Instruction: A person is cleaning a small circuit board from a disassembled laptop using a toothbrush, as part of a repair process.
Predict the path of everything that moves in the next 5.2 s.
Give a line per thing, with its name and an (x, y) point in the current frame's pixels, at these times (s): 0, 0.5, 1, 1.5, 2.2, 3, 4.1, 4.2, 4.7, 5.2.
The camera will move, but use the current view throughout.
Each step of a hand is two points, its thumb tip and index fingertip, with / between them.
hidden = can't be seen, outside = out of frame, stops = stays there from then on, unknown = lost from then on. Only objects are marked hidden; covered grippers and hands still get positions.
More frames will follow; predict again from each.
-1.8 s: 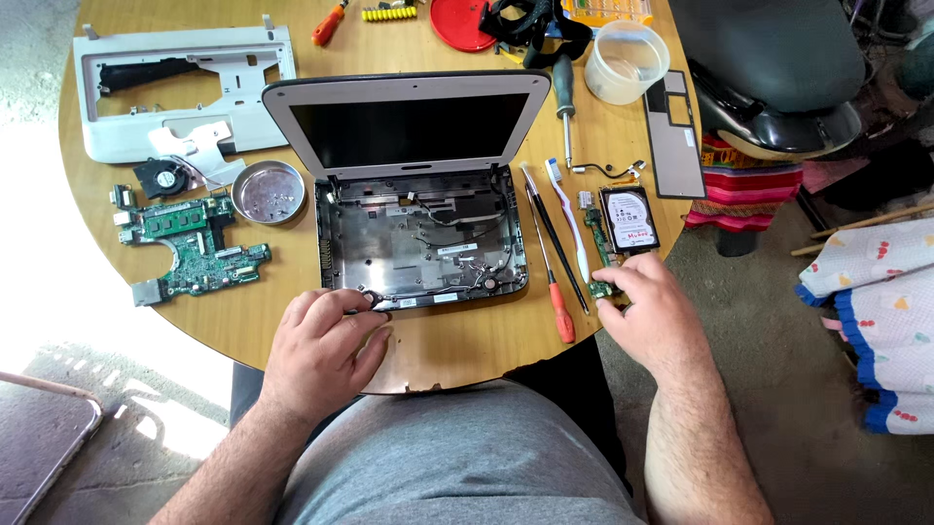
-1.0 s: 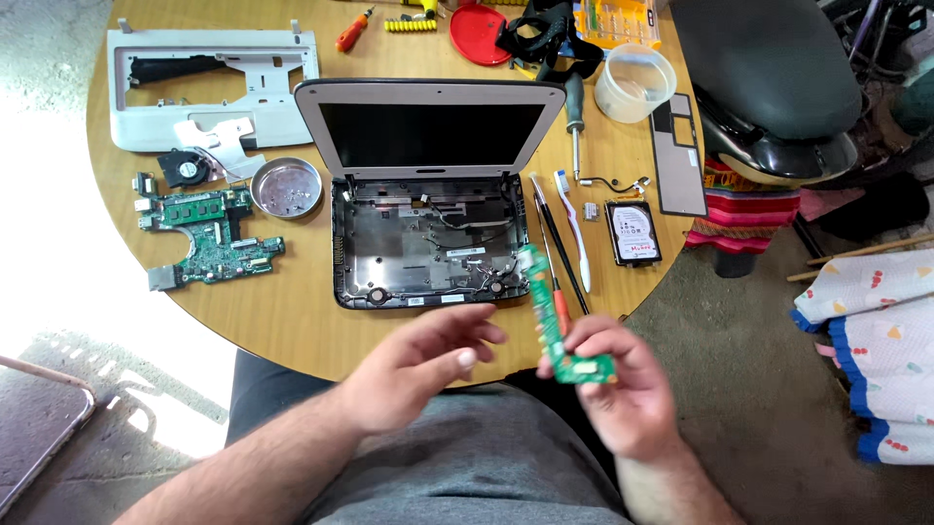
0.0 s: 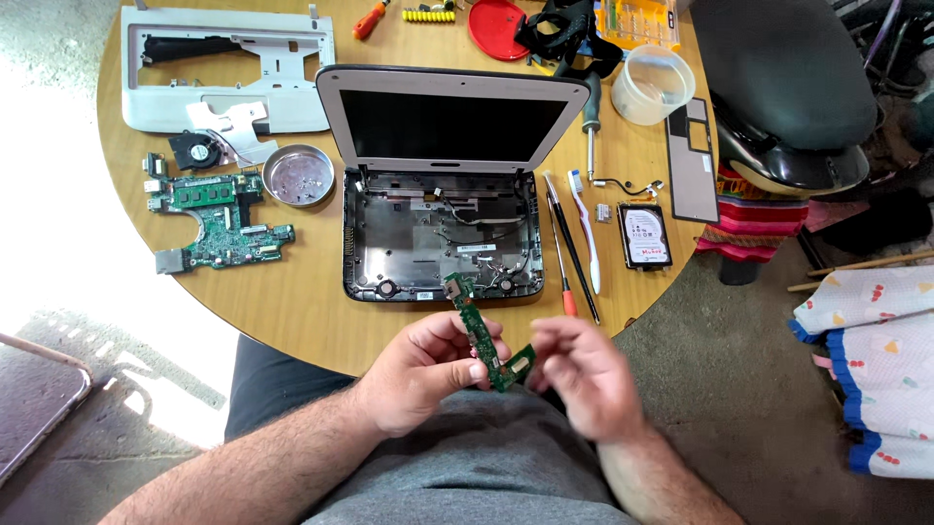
small L-shaped green circuit board: (479, 335) (467, 330) (455, 301) (455, 306) (464, 303) (467, 311) (476, 317) (471, 314) (466, 310) (465, 308)
white and pink toothbrush: (588, 229) (587, 225) (568, 302) (529, 369) (548, 350) (556, 336) (528, 346) (548, 337) (560, 338) (545, 338)
left hand: (485, 375)/(495, 333) (476, 360)/(484, 330) (462, 322)/(467, 292) (467, 332)/(469, 307) (467, 322)/(485, 295) (474, 334)/(488, 313) (477, 341)/(492, 322) (476, 340)/(491, 321) (472, 335)/(486, 315) (470, 333)/(485, 313)
right hand: (549, 364)/(530, 327) (582, 243)/(594, 221) (593, 318)/(576, 294) (537, 380)/(530, 352) (565, 356)/(552, 336) (553, 338)/(549, 351) (535, 350)/(534, 352) (545, 343)/(548, 348) (556, 340)/(555, 339) (546, 340)/(542, 341)

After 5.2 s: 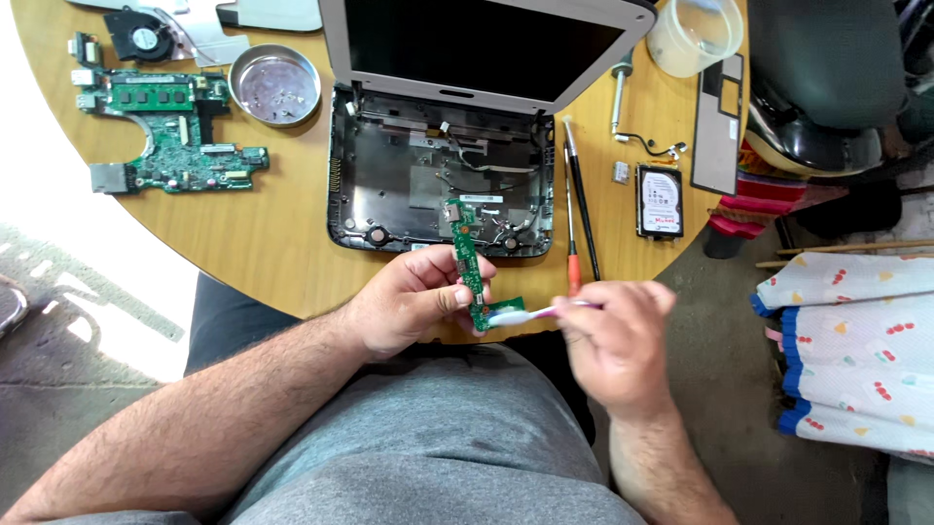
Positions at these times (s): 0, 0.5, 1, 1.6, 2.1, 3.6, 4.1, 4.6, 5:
white and pink toothbrush: (559, 309) (573, 310) (555, 310) (587, 295) (537, 328) (560, 321) (541, 328) stops
right hand: (555, 310)/(552, 311) (582, 306)/(572, 294) (554, 318)/(547, 302) (578, 303)/(575, 285) (542, 337)/(541, 308) (547, 331)/(554, 326) (544, 335)/(550, 333) (539, 333)/(549, 327) (535, 340)/(542, 338)

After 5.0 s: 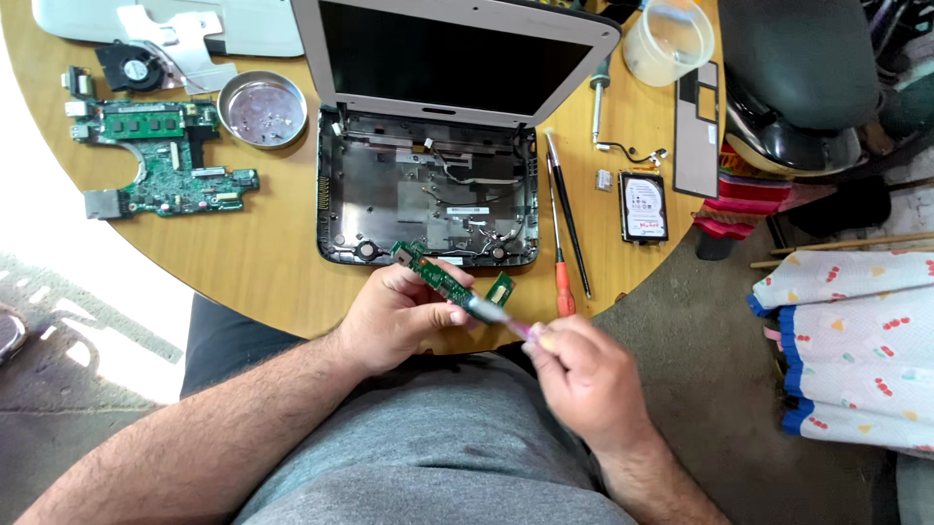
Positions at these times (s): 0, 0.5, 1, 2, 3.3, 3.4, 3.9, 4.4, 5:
small L-shaped green circuit board: (448, 283) (444, 282) (447, 277) (453, 278) (459, 284) (453, 279) (458, 280) (458, 283) (471, 299)
white and pink toothbrush: (530, 335) (516, 332) (560, 319) (545, 315) (545, 319) (560, 309) (550, 319) (562, 310) (571, 327)
left hand: (466, 321)/(467, 287) (463, 327)/(467, 288) (455, 303)/(463, 271) (457, 304)/(473, 283) (461, 311)/(478, 294) (458, 312)/(473, 292) (461, 312)/(478, 293) (462, 312)/(476, 295) (478, 321)/(485, 320)
right hand: (523, 347)/(531, 346) (521, 342)/(527, 340) (553, 325)/(563, 326) (546, 317)/(551, 322) (554, 315)/(550, 327) (561, 308)/(559, 320) (559, 316)/(557, 324) (563, 305)/(562, 315) (587, 326)/(572, 328)

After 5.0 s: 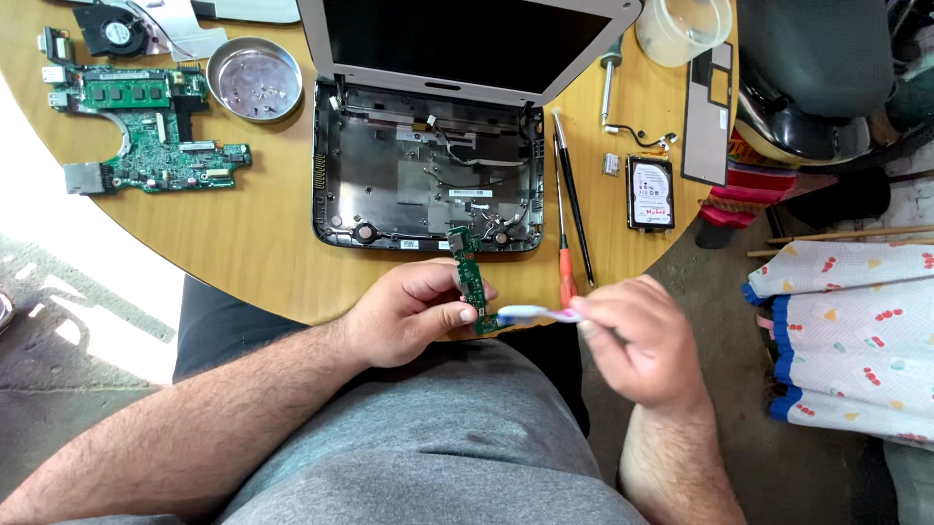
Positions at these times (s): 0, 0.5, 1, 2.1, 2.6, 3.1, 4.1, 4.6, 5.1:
small L-shaped green circuit board: (471, 283) (469, 275) (467, 273) (469, 274) (465, 272) (461, 268) (448, 263) (452, 264) (460, 264)
white and pink toothbrush: (574, 314) (557, 309) (549, 311) (538, 318) (554, 309) (563, 307) (599, 290) (564, 299) (571, 327)
left hand: (478, 306)/(485, 305) (472, 309)/(480, 310) (466, 305)/(476, 300) (465, 302)/(476, 297) (464, 301)/(472, 296) (461, 298)/(469, 296) (450, 286)/(467, 271) (453, 288)/(470, 271) (457, 290)/(476, 272)
right hand: (590, 313)/(575, 314) (562, 315)/(557, 321) (560, 313)/(556, 321) (545, 320)/(549, 329) (552, 313)/(553, 320) (558, 307)/(563, 318) (588, 296)/(589, 295) (561, 308)/(559, 309) (562, 329)/(567, 316)

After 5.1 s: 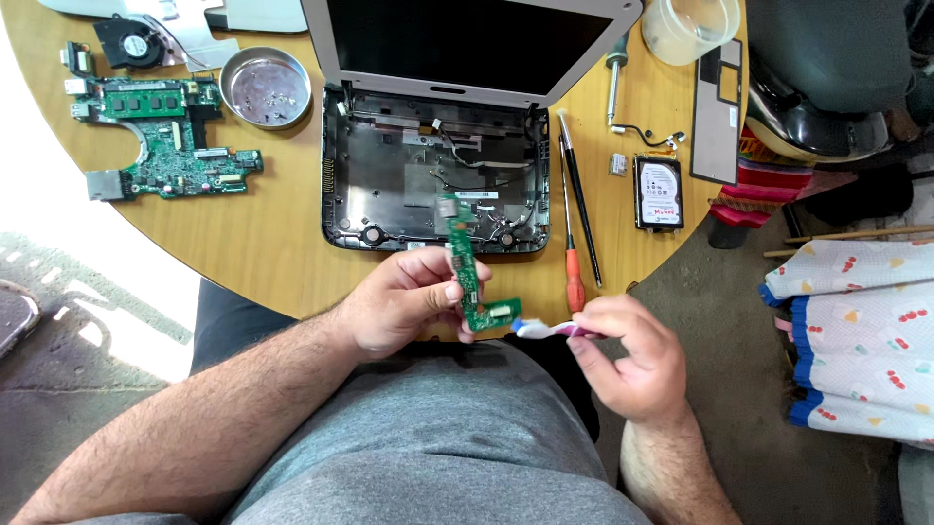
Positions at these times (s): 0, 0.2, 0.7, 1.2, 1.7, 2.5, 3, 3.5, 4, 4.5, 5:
small L-shaped green circuit board: (466, 267) (479, 283) (512, 288) (511, 256) (509, 252) (504, 265) (505, 255) (500, 255) (490, 267) (503, 271) (497, 279)
white and pink toothbrush: (576, 330) (588, 328) (603, 283) (621, 292) (547, 294) (553, 287) (524, 303) (523, 302) (527, 308) (537, 304) (562, 276)
left hand: (463, 292)/(482, 275) (463, 283)/(493, 284) (462, 294)/(498, 290) (467, 279)/(488, 265) (476, 287)/(482, 276) (473, 291)/(476, 286) (474, 288)/(476, 281) (479, 293)/(474, 279) (467, 321)/(449, 298) (481, 310)/(492, 266) (479, 315)/(488, 276)
right hand: (568, 332)/(573, 318) (547, 330)/(556, 299) (554, 277)/(555, 249) (620, 298)/(617, 256) (551, 306)/(543, 288) (550, 292)/(555, 292) (530, 306)/(535, 310) (525, 307)/(529, 305) (529, 311)/(532, 305) (536, 311)/(539, 304) (555, 278)/(560, 276)

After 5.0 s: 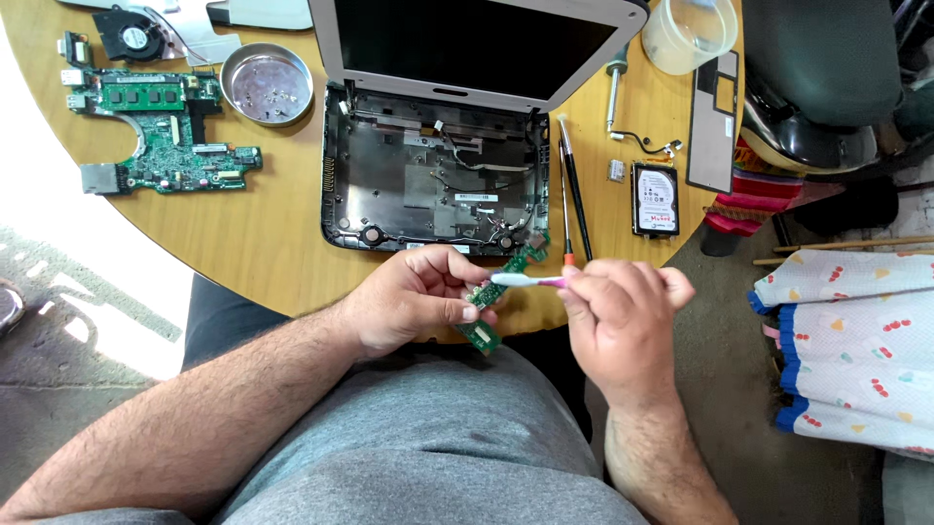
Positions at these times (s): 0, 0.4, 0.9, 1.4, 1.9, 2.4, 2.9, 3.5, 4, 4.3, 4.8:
white and pink toothbrush: (563, 281) (561, 287) (536, 302) (554, 287) (567, 286) (532, 305) (552, 286) (532, 305) (549, 288) (542, 292) (566, 282)
right hand: (557, 283)/(562, 282) (550, 284)/(564, 297) (531, 303)/(546, 314) (545, 297)/(555, 300) (558, 287)/(564, 292) (531, 304)/(542, 310) (541, 292)/(553, 300) (530, 308)/(539, 317) (541, 297)/(551, 305) (539, 299)/(550, 311) (555, 282)/(564, 289)

